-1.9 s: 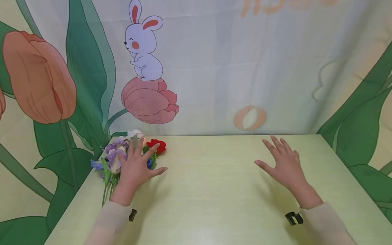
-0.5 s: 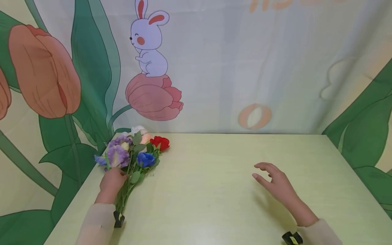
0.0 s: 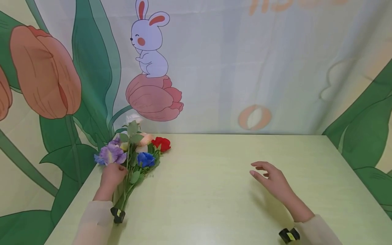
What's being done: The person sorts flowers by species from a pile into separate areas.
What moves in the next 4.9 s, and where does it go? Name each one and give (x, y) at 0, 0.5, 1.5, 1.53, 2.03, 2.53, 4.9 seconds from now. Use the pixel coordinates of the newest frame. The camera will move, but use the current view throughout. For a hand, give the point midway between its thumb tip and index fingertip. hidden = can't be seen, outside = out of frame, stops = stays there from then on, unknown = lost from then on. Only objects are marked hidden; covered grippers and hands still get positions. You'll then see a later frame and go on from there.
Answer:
white rose with long stem: (129, 157) (138, 138) (201, 122) (202, 123) (213, 126) (235, 120) hidden
left hand: (132, 168) (141, 153) (201, 144) (202, 144) (212, 146) (197, 150) (115, 184)
right hand: (247, 164) (239, 154) (213, 143) (212, 143) (210, 142) (232, 139) unknown

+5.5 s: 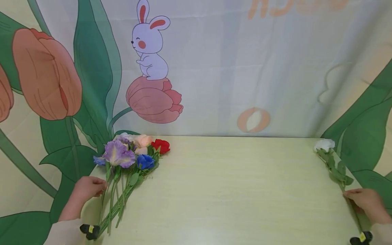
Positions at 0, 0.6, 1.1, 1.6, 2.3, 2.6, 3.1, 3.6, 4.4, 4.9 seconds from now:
large purple iris: (118, 162) (127, 140) (167, 128) (201, 128) (215, 130) (234, 129) (269, 147) (281, 161) (280, 170) (280, 169)
left hand: (113, 179) (127, 161) (168, 150) (199, 149) (208, 151) (190, 156) (143, 167) (124, 177) (112, 187) (111, 186)

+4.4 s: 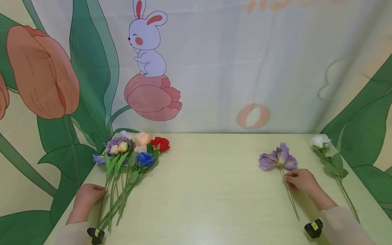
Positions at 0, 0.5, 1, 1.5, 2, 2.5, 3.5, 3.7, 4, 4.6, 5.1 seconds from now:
pale pink tulip: (107, 179) (105, 178) (99, 171) (126, 147) (172, 138) (201, 137) (213, 142) (216, 150) (218, 161) (222, 172) (223, 174)
left hand: (112, 185) (111, 184) (107, 178) (135, 157) (175, 149) (201, 149) (208, 150) (194, 154) (167, 159) (124, 170) (119, 177)
right hand: (278, 172) (278, 171) (282, 168) (263, 151) (230, 146) (210, 147) (211, 148) (214, 155) (217, 164) (221, 173) (222, 175)

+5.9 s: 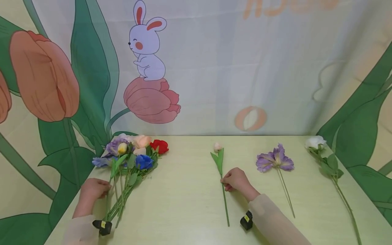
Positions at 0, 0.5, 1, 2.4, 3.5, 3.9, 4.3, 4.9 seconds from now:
yellow tulip: (112, 178) (109, 167) (128, 151) (199, 142) (234, 169) (237, 178) stops
left hand: (116, 180) (114, 171) (132, 158) (199, 151) (144, 172) (127, 182) (131, 184) (131, 188)
right hand: (220, 177) (223, 170) (226, 163) (199, 149) (231, 170) (235, 177) (234, 181) (233, 182)

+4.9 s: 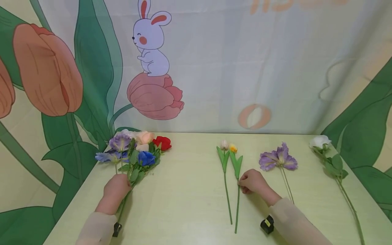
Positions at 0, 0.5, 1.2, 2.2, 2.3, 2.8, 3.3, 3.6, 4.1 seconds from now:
blue rose: (138, 172) (137, 172) (133, 168) (149, 135) (156, 133) (189, 127) (202, 128) (205, 127) (257, 126)
left hand: (134, 184) (133, 181) (130, 176) (152, 142) (159, 140) (191, 134) (202, 134) (202, 133) (163, 147)
right hand: (236, 180) (236, 180) (238, 178) (235, 146) (231, 142) (205, 142) (202, 144) (206, 142) (255, 141)

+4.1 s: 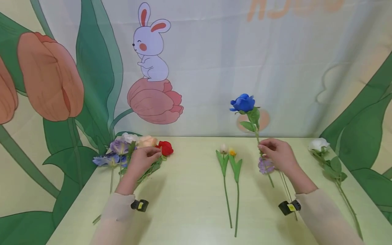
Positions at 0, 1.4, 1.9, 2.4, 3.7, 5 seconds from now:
blue rose: (255, 129) (343, 175) (345, 176) stops
white rose with broad leaves: (125, 163) (125, 163) (125, 158) (122, 143) (180, 113) (237, 115)
left hand: (163, 151) (128, 183) (126, 182) (125, 169) (183, 144) (185, 150)
right hand: (254, 144) (339, 185) unknown

